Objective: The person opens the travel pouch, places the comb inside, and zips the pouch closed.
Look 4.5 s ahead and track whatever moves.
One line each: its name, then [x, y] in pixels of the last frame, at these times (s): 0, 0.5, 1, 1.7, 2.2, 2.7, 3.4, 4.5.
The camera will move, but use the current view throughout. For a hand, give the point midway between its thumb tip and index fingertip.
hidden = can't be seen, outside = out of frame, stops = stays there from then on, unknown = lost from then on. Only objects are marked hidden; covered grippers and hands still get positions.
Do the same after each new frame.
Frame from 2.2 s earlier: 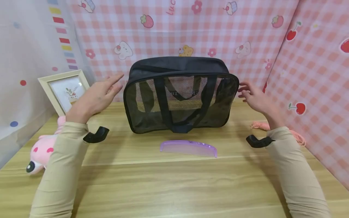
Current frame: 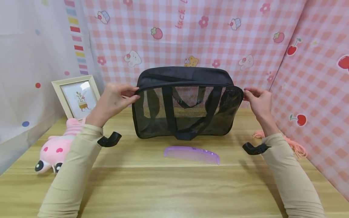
right hand: [240, 90] [240, 86] [236, 80] [231, 78] [228, 75] [221, 71] [213, 69] [200, 67]

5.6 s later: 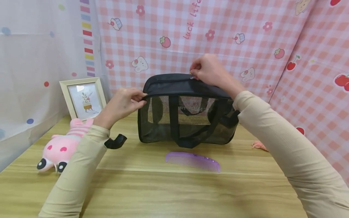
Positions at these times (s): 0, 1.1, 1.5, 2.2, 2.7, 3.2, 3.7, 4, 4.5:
right hand: [189, 73] [165, 76] [160, 77] [168, 78] [176, 82] [183, 116] [191, 128] [196, 138] [198, 153]

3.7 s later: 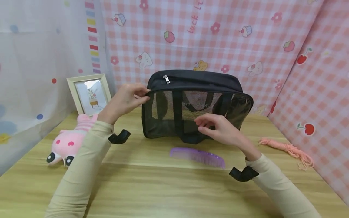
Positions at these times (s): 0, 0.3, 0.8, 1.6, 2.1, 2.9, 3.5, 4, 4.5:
right hand: [195, 124] [199, 134] [202, 150] [204, 156] [207, 157] [214, 159] stops

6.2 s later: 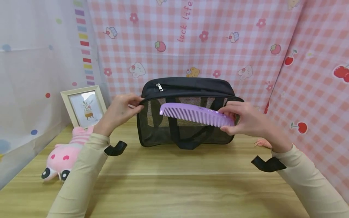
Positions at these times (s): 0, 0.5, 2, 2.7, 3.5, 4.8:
purple comb: [197, 114] [210, 91] [212, 88] [205, 91] [201, 92] [193, 132]
right hand: [218, 121] [229, 101] [226, 90] [215, 90] [209, 91] [205, 94]

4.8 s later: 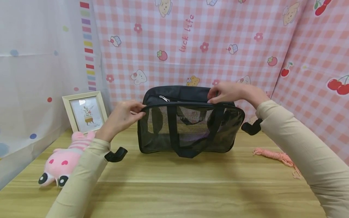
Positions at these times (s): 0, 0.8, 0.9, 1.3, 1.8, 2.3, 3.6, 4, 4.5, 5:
right hand: [205, 102] [185, 88] [180, 89] [166, 100] [165, 101] [162, 100] [163, 96] [164, 95] [170, 95] [178, 95]

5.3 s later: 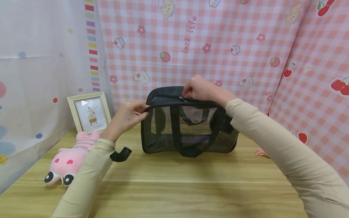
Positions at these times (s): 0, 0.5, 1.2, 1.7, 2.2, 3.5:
right hand: [183, 96] [188, 97] [200, 99] [209, 99] [217, 100] [235, 104]

